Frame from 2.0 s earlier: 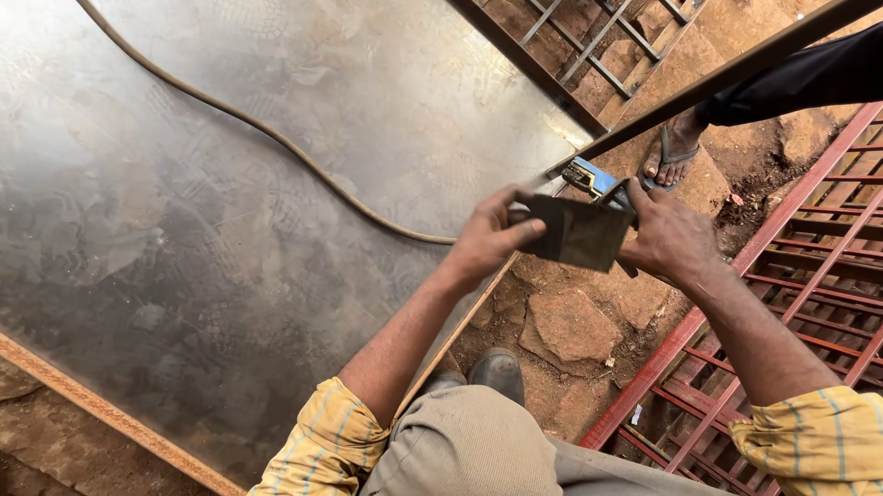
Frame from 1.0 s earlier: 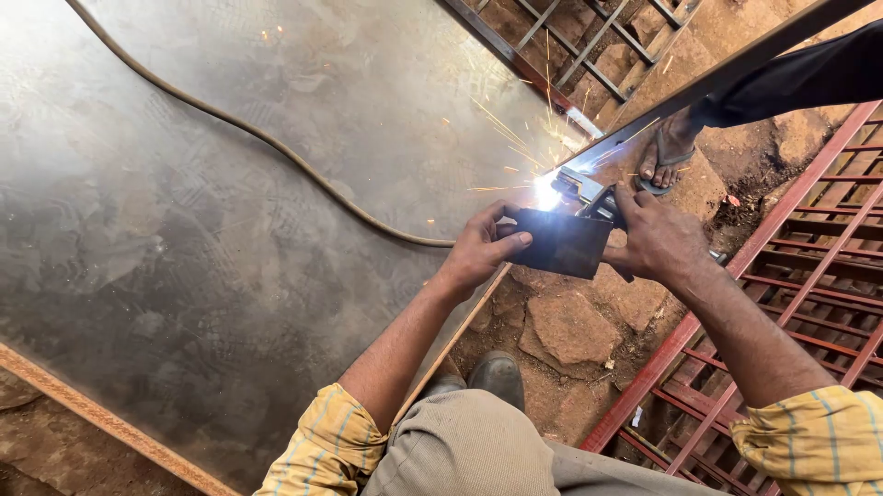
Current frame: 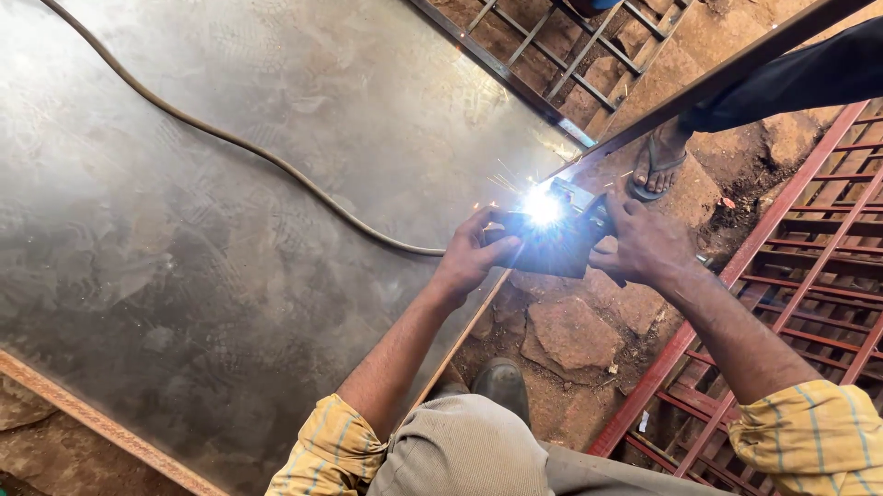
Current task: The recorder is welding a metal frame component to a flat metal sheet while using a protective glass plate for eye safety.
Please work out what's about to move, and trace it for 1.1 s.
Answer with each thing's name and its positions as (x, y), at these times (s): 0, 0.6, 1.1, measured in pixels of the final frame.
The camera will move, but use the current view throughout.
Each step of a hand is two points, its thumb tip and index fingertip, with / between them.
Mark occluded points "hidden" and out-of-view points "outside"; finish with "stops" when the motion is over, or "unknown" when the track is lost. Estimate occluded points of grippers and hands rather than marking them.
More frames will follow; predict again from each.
dark rectangular welding glass: (544, 245) (543, 242) (513, 302)
blue and black electrode holder: (592, 209) (596, 213) (675, 223)
left hand: (518, 241)/(518, 219) (516, 242)/(514, 222) (450, 315)/(432, 290)
right hand: (586, 258)/(613, 196) (583, 261)/(614, 211) (668, 257)/(692, 217)

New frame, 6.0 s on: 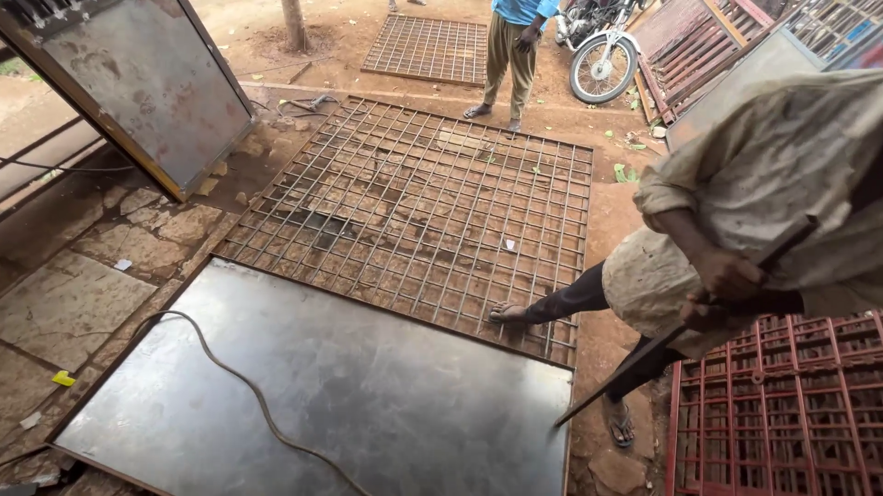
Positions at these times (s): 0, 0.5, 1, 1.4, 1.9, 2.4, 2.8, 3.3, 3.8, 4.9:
dark rectangular welding glass: hidden hidden outside (474, 443) (514, 437) (500, 432) (502, 434) (507, 439) (522, 469) (522, 465)
blue and black electrode holder: hidden hidden (546, 493) (543, 493) (544, 477) (545, 470) (543, 473) (547, 477) (545, 461) (545, 456)

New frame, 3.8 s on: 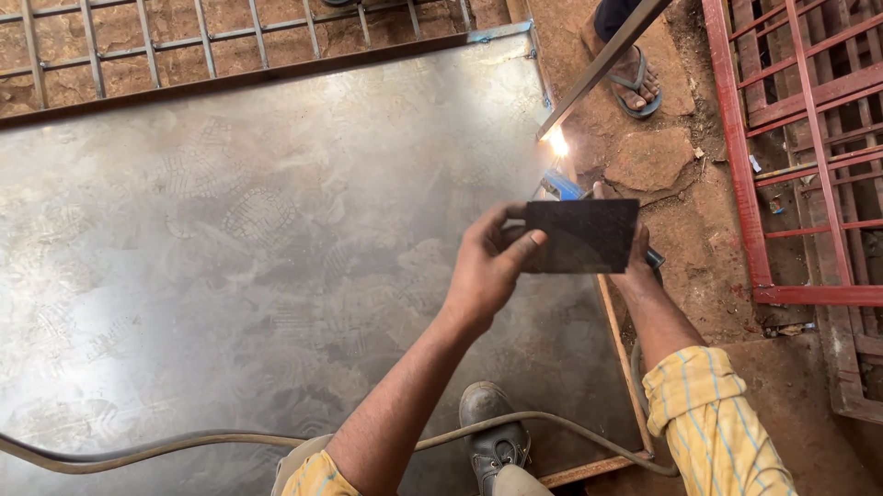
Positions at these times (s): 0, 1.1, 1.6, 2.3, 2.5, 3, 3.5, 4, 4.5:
dark rectangular welding glass: (581, 236) (576, 228) (575, 228) (577, 228) (544, 210) (490, 206) (495, 213) stops
blue and black electrode holder: (568, 192) (563, 185) (563, 186) (570, 181) (550, 166) (580, 240) (583, 250) (576, 259) (574, 279)
left hand: (538, 232)/(536, 212) (537, 229)/(536, 210) (537, 230)/(535, 209) (542, 231)/(536, 210) (514, 219)/(500, 200) (460, 215)/(452, 197) (465, 221)/(456, 203) stops
right hand: (583, 214)/(603, 194) (580, 199)/(592, 184) (582, 194)/(594, 187) (587, 205)/(601, 172) (583, 213)/(599, 173) (579, 266)/(605, 219) (581, 279)/(610, 233) (574, 285)/(600, 239) (570, 305)/(599, 262)

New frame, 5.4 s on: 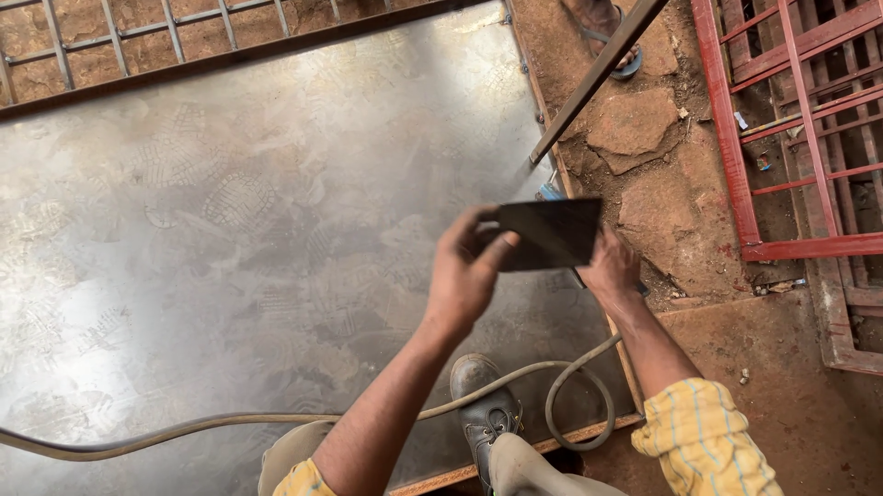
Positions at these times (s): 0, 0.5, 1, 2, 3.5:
dark rectangular welding glass: (546, 234) (575, 252) (569, 258) (571, 263) (498, 219)
blue and black electrode holder: (552, 196) (562, 208) (560, 214) (562, 213) (560, 257)
left hand: (508, 235)/(501, 210) (537, 253)/(535, 229) (531, 256)/(531, 233) (533, 263)/(531, 239) (470, 229)/(459, 204)
right hand: (564, 249)/(592, 219) (573, 243)/(592, 216) (568, 239)/(585, 212) (593, 280)/(611, 246) (563, 278)/(587, 228)

